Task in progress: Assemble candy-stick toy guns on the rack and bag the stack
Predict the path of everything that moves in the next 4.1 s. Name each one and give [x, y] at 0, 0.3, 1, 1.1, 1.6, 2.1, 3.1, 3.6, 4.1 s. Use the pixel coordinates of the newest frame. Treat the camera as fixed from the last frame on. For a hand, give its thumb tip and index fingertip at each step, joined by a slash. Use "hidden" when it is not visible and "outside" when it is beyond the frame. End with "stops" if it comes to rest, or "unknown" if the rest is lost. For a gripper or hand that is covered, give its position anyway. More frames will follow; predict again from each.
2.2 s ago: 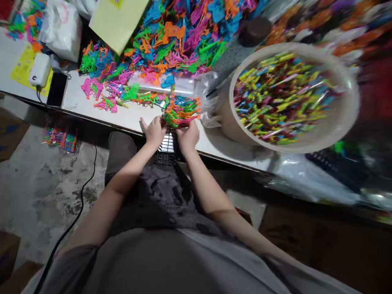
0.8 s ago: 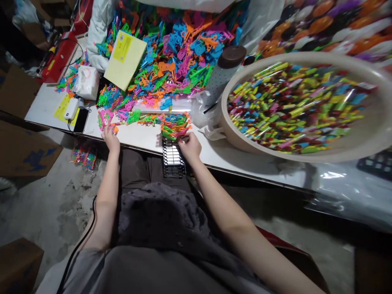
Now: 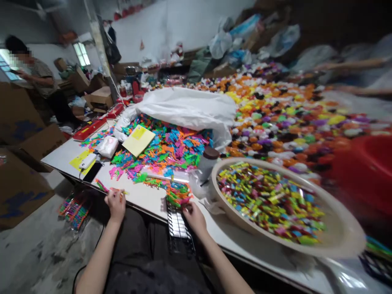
pink and green toy gun with candy stick: [104, 189] [135, 216] [136, 222] [139, 221] [165, 233] [170, 239] [182, 202] [183, 203] [186, 206]
pink and orange toy gun with candy stick: hidden hidden [167, 220] [181, 216] [209, 208] [199, 210] [188, 199] stops
left hand: [123, 194]/[124, 190] [149, 243]/[153, 237] [133, 244]/[134, 242] [136, 245]/[133, 240] [160, 248]/[159, 238] [168, 255]/[161, 250] [173, 205]/[171, 200] [177, 207]/[174, 203] unknown
right hand: [185, 208]/[187, 206] [161, 242]/[161, 243] [169, 237]/[170, 239] [177, 233]/[179, 232] [191, 210]/[195, 209] [189, 211]/[193, 211] [188, 206]/[190, 201] [191, 208]/[192, 207] [189, 210]/[191, 209]

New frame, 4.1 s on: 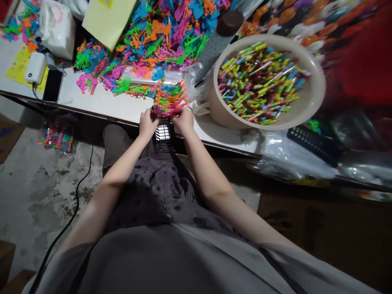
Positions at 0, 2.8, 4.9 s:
right hand: [170, 116]/[172, 114] [219, 116]/[218, 121] [227, 108]/[224, 116]

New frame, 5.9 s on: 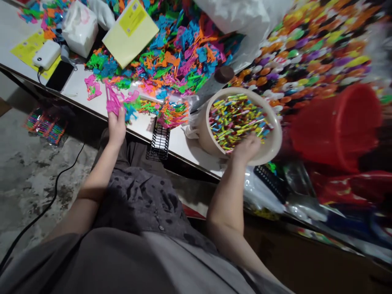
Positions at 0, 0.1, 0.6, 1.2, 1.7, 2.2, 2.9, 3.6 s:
pink toy gun with orange tip: [113, 100] [125, 131] [129, 162] [131, 160] [128, 172] [120, 161] [123, 163] [125, 162]
blue and green toy gun: [130, 110] [137, 144] [127, 171] [126, 168] [135, 174] [129, 160] [130, 160] [133, 157]
candy stick with colored ends: hidden [246, 143] [142, 158] [144, 165] [136, 166] [140, 161] [137, 163] [135, 161]
left hand: [121, 107]/[119, 101] [131, 137]/[130, 131] [125, 168]/[124, 155] [123, 157]/[130, 164] [128, 171]/[132, 173] [124, 157]/[124, 160] [127, 159]/[126, 161] [129, 158]/[128, 158]
right hand: [251, 131]/[230, 137] [250, 134]/[234, 138] [130, 162]/[138, 165] [137, 164]/[135, 161] [131, 172]/[130, 162] [135, 160]/[136, 154] [131, 163]/[133, 158] [133, 163]/[135, 166]

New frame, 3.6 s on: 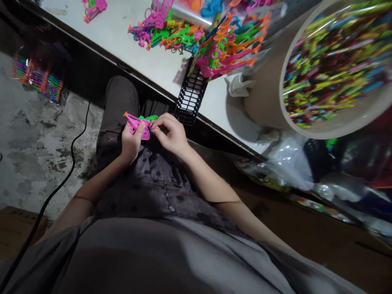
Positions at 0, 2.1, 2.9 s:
pink toy gun with orange tip: [138, 127] [145, 26] [145, 26]
blue and green toy gun: [149, 120] [134, 120] [153, 120]
pink and yellow candy stick: hidden [358, 43] [179, 122]
left hand: [144, 121]/[142, 121] [139, 120]/[133, 111] [163, 122]/[150, 109]
right hand: [150, 128]/[152, 131] [346, 60]/[335, 55] [169, 126]/[175, 121]

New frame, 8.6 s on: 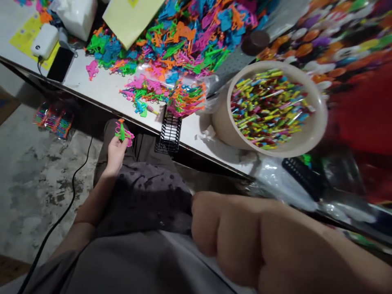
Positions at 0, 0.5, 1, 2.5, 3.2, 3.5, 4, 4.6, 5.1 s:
green and pink toy gun: [124, 132] [125, 135] [132, 140] [142, 148] hidden hidden hidden [152, 153] [142, 159]
red and pink candy stick: hidden hidden [164, 130] [158, 144] hidden hidden hidden hidden [160, 154]
left hand: [129, 137]/[127, 135] [129, 141]/[128, 138] [131, 150]/[132, 144] [137, 156]/[142, 152] unknown

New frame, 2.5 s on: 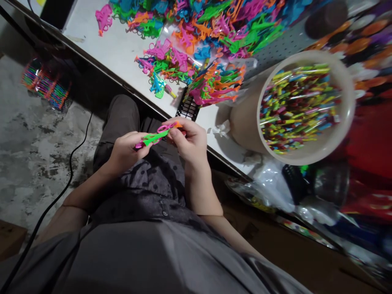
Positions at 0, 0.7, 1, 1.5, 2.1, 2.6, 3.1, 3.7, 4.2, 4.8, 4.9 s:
green and pink toy gun: [159, 135] hidden hidden hidden [170, 142] [159, 147] [158, 147] [158, 152] [153, 152] [154, 155] [154, 156]
red and pink candy stick: [183, 133] hidden hidden hidden hidden [183, 145] [182, 146] hidden hidden hidden hidden

